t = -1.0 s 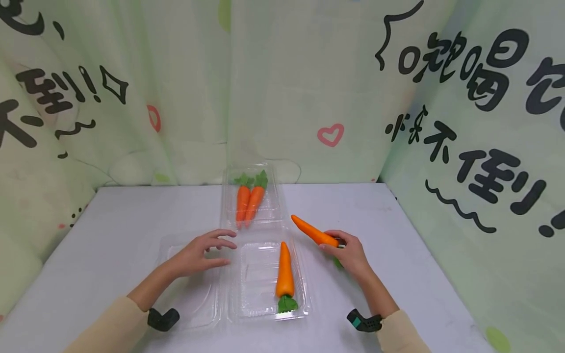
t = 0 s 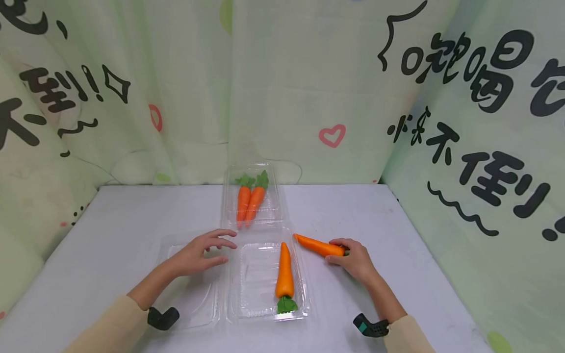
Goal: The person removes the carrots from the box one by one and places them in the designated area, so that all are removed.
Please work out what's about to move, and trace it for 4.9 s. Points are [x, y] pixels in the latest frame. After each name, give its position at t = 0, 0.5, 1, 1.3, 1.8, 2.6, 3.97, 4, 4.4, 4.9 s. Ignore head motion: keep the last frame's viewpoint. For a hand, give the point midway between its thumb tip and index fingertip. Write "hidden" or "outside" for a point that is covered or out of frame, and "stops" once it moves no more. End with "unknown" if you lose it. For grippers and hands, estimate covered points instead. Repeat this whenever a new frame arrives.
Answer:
right hand: [334, 247] [335, 245] [331, 238] [325, 237] [314, 237] [306, 237] [298, 237] [297, 237] [294, 239] [292, 240]

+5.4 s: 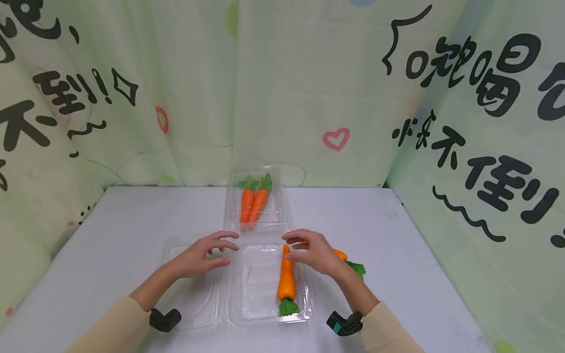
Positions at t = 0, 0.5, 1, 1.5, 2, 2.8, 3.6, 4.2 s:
orange toy carrot with green leaves: [287, 280] [287, 280] [287, 280] [283, 282] [279, 283] [271, 286] [266, 280] [266, 268]
right hand: [292, 245] [289, 248] [290, 257] [291, 265] [288, 270] [281, 278] [277, 273] [275, 264]

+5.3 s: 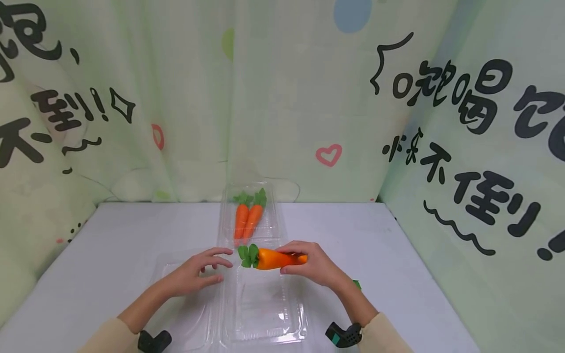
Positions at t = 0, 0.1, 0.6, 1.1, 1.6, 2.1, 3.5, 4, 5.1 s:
orange toy carrot with green leaves: [274, 259] [274, 258] [282, 257] [291, 256] [300, 260] [306, 262] [313, 262] [315, 266] [315, 277]
right hand: [285, 259] [286, 259] [292, 257] [302, 257] [312, 261] [319, 266] [327, 269] [329, 271] [327, 278]

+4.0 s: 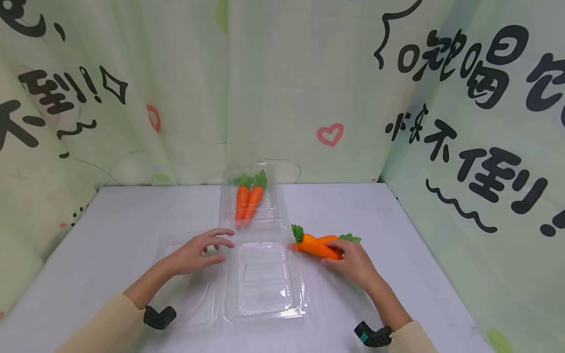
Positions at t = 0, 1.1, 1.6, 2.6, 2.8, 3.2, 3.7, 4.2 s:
orange toy carrot with green leaves: [316, 247] [316, 258] stops
left hand: [239, 252] [239, 252] [239, 251] [237, 232] [237, 229] [236, 226] [233, 217] [232, 211]
right hand: [329, 252] [328, 259] [325, 249] [313, 235] [310, 233] [307, 229] [302, 221] [297, 216]

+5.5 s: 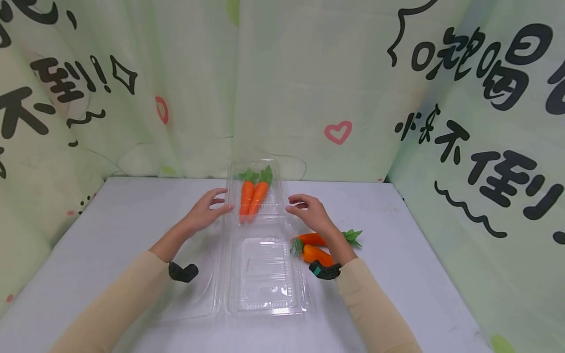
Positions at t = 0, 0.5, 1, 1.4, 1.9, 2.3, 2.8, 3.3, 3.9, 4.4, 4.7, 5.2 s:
open clear plastic clamshell box: [237, 276] [237, 276] [237, 276] [237, 276] [237, 276] [237, 276] [237, 276] [237, 276] [237, 276] [237, 276] [237, 276] [232, 290]

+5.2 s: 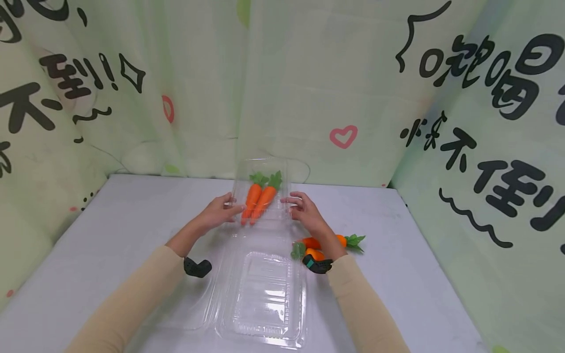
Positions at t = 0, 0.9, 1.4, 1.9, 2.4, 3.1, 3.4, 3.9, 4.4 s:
clear plastic clamshell box with two carrots: [262, 197] [261, 196] [261, 196] [259, 197] [259, 195] [257, 195] [254, 195] [250, 196] [244, 199]
left hand: [247, 199] [247, 199] [246, 199] [246, 199] [245, 195] [238, 195] [233, 195] [231, 195] [219, 193]
right hand: [297, 201] [291, 206] [288, 215] [288, 214] [294, 207] [296, 211] [294, 215] [293, 220] [292, 222]

